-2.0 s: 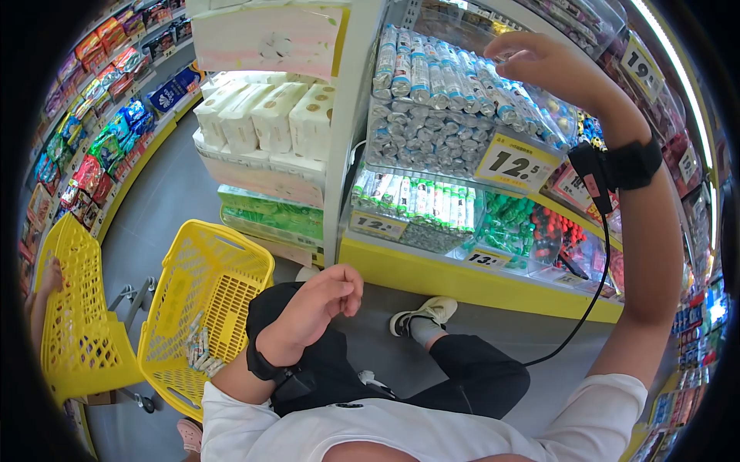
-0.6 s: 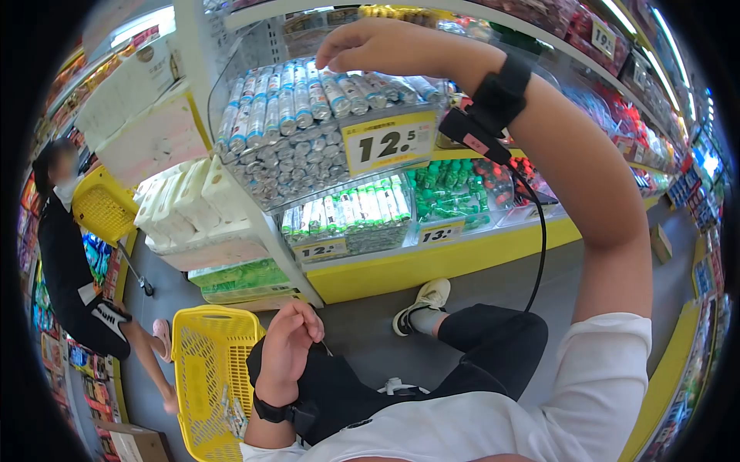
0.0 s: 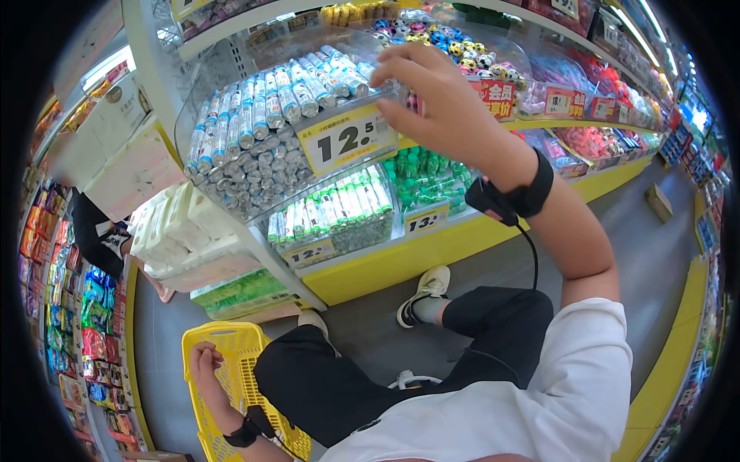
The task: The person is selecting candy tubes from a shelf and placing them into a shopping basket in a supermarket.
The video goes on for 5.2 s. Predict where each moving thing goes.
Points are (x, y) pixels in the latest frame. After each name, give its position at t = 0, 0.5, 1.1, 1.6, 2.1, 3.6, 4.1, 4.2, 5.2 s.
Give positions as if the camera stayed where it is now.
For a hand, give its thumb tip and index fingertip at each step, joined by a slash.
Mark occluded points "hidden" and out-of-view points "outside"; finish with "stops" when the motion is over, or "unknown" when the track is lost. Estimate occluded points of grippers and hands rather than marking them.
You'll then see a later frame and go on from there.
white candy tube with blue ends: hidden hidden hidden hidden (256, 416) (352, 293) (342, 79) (327, 55) (308, 68)
left hand: (209, 353)/(214, 351) (272, 411)/(266, 408) (287, 435)/(280, 428) (284, 444)/(278, 435) (269, 428)/(264, 424) (341, 288)/(348, 278) (347, 286)/(354, 289) (349, 285)/(356, 288) (355, 292)/(363, 295)
right hand: (385, 104)/(382, 86) (420, 279)/(420, 276) (418, 307)/(419, 304) (409, 313)/(409, 310) (409, 309)/(408, 306) (371, 316)/(357, 281) (364, 111)/(354, 65) (340, 73)/(334, 39) (303, 58)/(307, 55)

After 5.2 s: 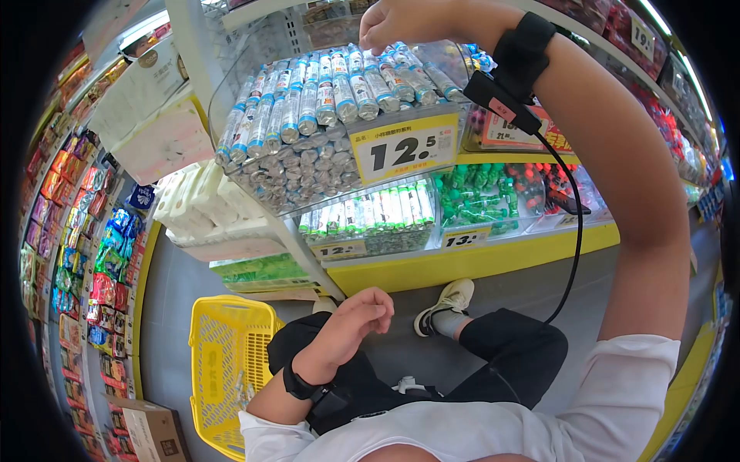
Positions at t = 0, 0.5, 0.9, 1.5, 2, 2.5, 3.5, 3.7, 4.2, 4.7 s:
white candy tube with blue ends: hidden hidden hidden hidden hidden hidden (294, 382) (346, 365) (379, 346) (435, 189)
left hand: (381, 309)/(389, 313) (375, 311)/(383, 315) (357, 312)/(367, 317) (214, 347)/(219, 347) (244, 398)/(242, 397) (266, 418)/(262, 410) (285, 374)/(290, 354) (337, 355)/(345, 337) (364, 327)/(378, 321) (344, 317)/(355, 321)
right hand: (365, 46)/(370, 43) (378, 46)/(371, 55) (399, 61)/(392, 48) (416, 310)/(417, 307) (415, 331)/(414, 329) (409, 330)/(409, 329) (383, 371)/(375, 358) (373, 388)/(362, 359) (392, 370)/(381, 338) (437, 237)/(443, 175)

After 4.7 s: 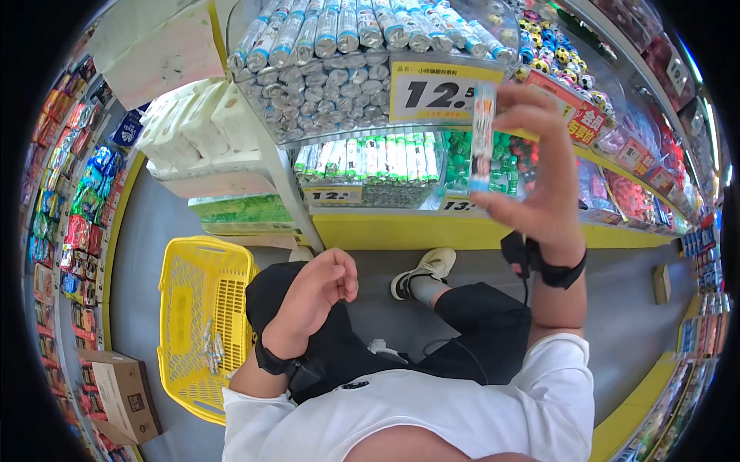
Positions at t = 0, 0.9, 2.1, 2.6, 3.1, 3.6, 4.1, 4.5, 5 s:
white candy tube with blue ends: (482, 136) outside hidden hidden hidden hidden hidden hidden hidden
white candy tube with blue ends: hidden hidden hidden hidden hidden hidden hidden (214, 340) (224, 322)
left hand: (340, 267)/(349, 272) (337, 272)/(348, 281) (337, 278)/(347, 286) (226, 284)/(239, 290) (203, 331)/(206, 333) (237, 374)/(236, 365) (235, 376)/(233, 374) (216, 342)/(212, 342) (216, 323)/(222, 310)
right hand: (472, 188)/(497, 123) outside outside (492, 152)/(506, 136) (401, 289)/(407, 286) (398, 295)/(403, 292) (398, 294)/(404, 293) (397, 297)/(402, 295) (360, 331)/(357, 321)

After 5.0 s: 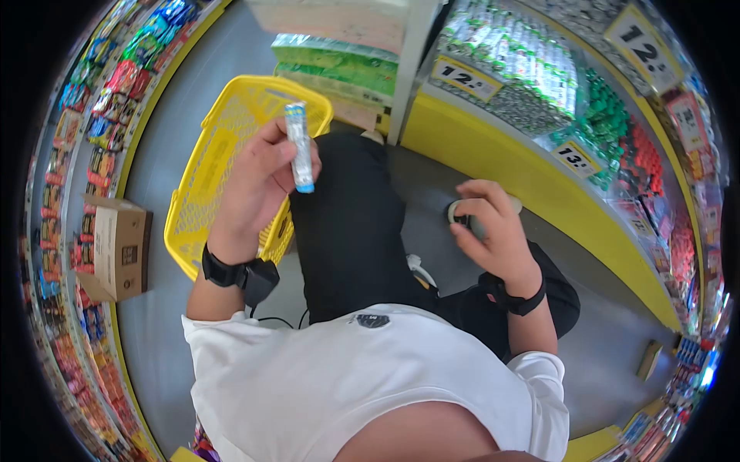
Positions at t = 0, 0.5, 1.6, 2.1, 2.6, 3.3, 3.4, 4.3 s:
white candy tube with blue ends: (299, 147) (485, 170) hidden hidden hidden hidden hidden hidden
left hand: (290, 142)/(303, 131) (481, 161)/(484, 157) (493, 163)/(492, 176) (492, 166)/(491, 179) (481, 164)/(480, 177) (485, 158)/(484, 173) (485, 159)/(484, 172) (475, 155)/(477, 169)
right hand: (458, 228)/(464, 214) (480, 224)/(504, 170) unknown

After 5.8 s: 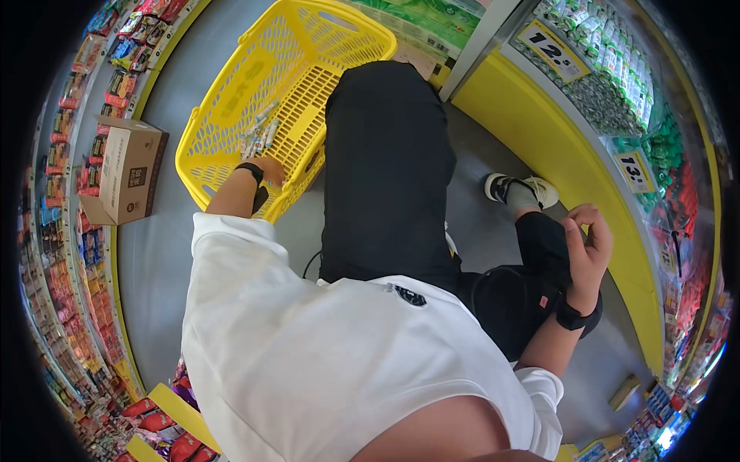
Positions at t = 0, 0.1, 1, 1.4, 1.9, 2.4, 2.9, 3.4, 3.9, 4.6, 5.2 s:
white candy tube with blue ends: hidden hidden (271, 115) (406, 45) (591, 124) hidden hidden hidden hidden hidden hidden
left hand: (278, 189)/(277, 185) (279, 194)/(279, 185) (275, 108)/(277, 106) (406, 34)/(416, 30) (589, 111)/(590, 117) (601, 116)/(604, 142) (607, 146)/(604, 163) (611, 163)/(608, 178) (610, 162)/(607, 178) (610, 168)/(605, 181) (544, 74)/(552, 89)
right hand: (569, 220)/(575, 225) (569, 219)/(575, 224) (565, 218)/(573, 218) (555, 192)/(570, 178) (582, 175)/(616, 120) unknown

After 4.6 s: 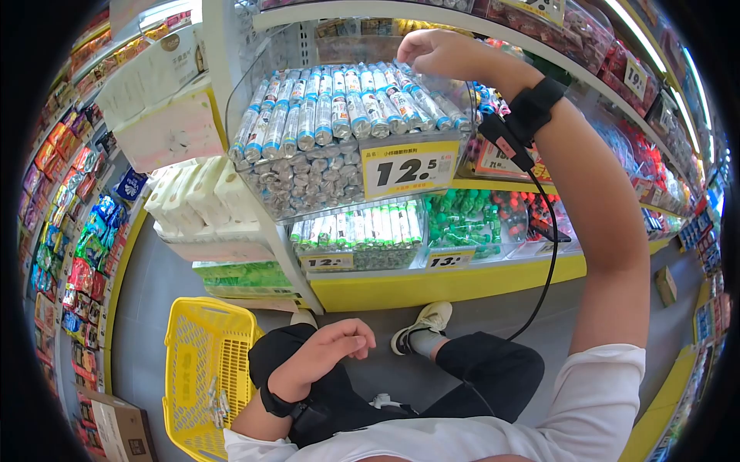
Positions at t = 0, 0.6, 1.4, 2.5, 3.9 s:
white candy tube with blue ends: hidden hidden hidden (206, 362) (359, 310)
left hand: (362, 341)/(371, 346) (287, 341)/(298, 341) (209, 391)/(209, 395) (212, 366)/(210, 365) (343, 317)/(356, 320)
right hand: (413, 70)/(402, 62) (440, 306)/(448, 302) (407, 350)/(411, 348) (391, 352)/(395, 347) (371, 342)/(362, 308)

